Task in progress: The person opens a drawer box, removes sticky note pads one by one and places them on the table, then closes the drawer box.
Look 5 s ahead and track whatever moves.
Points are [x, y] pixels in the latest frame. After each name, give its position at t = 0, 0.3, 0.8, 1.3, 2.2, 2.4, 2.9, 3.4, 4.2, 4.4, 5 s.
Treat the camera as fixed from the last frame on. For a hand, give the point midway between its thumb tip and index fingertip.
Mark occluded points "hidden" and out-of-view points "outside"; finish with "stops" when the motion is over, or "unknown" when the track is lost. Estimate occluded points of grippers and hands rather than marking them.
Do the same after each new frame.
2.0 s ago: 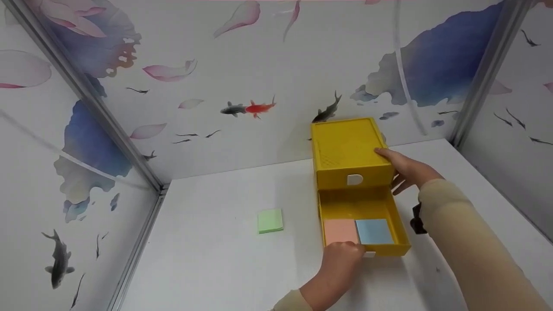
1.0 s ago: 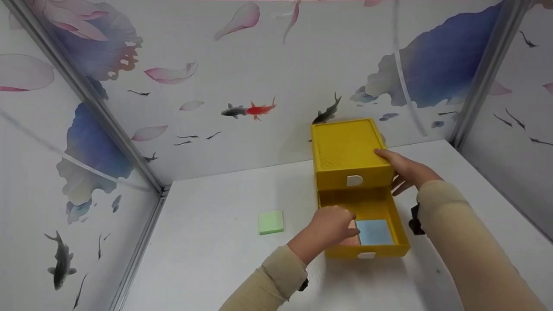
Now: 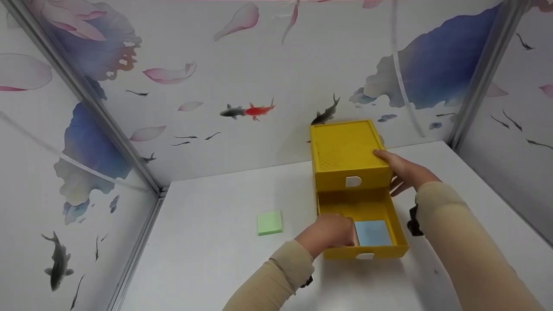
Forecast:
pink sticky note pad: [353, 236] [351, 236] [345, 237] [348, 237] [328, 215] [316, 212] [282, 215] [253, 214] [242, 224] stops
left hand: [352, 240] [348, 237] [348, 232] [348, 234] [325, 206] [314, 205] [280, 211] [248, 218] [237, 224] [236, 226] [234, 228]

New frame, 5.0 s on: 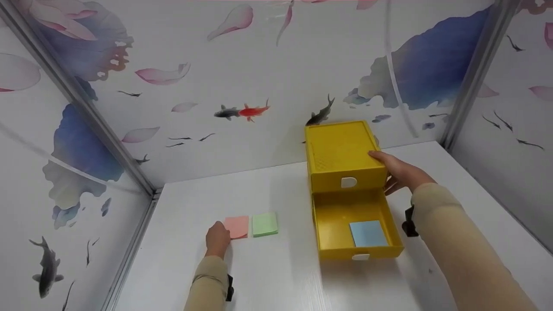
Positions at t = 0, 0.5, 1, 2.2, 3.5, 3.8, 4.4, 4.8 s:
left hand: [229, 230] [228, 228] [225, 228] [267, 214] [339, 213] [352, 216] [363, 222] [366, 227]

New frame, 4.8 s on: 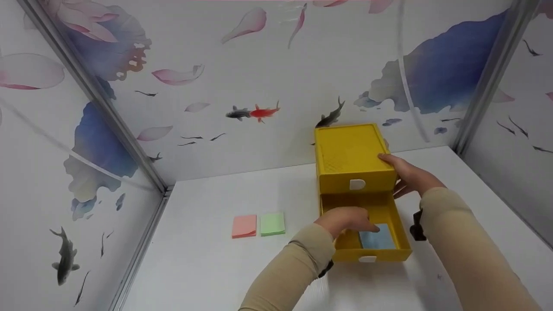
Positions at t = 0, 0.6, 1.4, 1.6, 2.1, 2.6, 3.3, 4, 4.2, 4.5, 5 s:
blue sticky note pad: [377, 237] [381, 238] [385, 240] [386, 240] [371, 235] [351, 224] [318, 216] [281, 226] [277, 229] [274, 238] [275, 247]
left hand: [374, 230] [379, 230] [375, 240] [375, 240] [364, 231] [346, 217] [313, 210] [277, 222] [273, 226] [271, 234] [274, 242]

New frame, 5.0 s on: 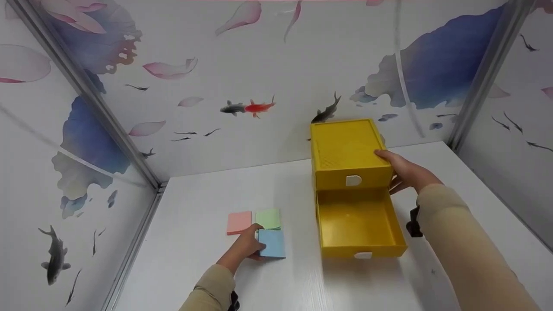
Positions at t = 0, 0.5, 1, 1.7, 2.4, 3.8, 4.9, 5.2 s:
left hand: [269, 238] [265, 241] [263, 238] [262, 239] [274, 237] [326, 250] [331, 238] [331, 234]

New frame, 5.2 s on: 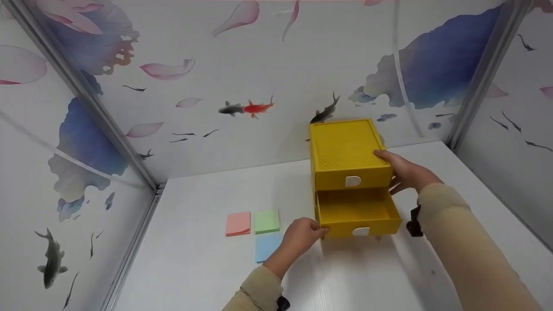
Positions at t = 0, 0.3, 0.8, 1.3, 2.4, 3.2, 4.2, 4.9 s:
yellow drawer with white handle: [357, 214] [356, 212] [354, 208] [353, 204] [351, 198] stops
left hand: [330, 235] [330, 231] [328, 220] [326, 213] [323, 205] [331, 211] [350, 219] [352, 230]

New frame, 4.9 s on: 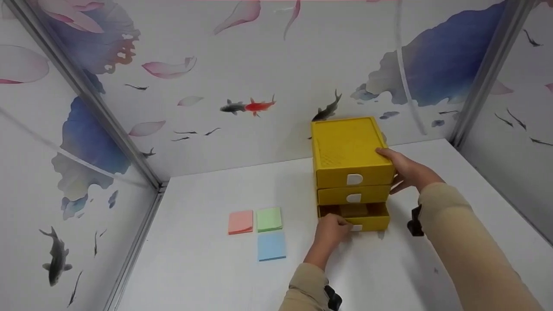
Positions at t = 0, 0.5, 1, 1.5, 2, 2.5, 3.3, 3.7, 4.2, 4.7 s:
yellow drawer with white handle: [354, 218] [355, 221] [356, 224] [358, 228] [360, 232] [360, 234] stops
left hand: [355, 228] [357, 237] [359, 243] [361, 250] [362, 257] [364, 262] [364, 264] [364, 248] [358, 235] [360, 234]

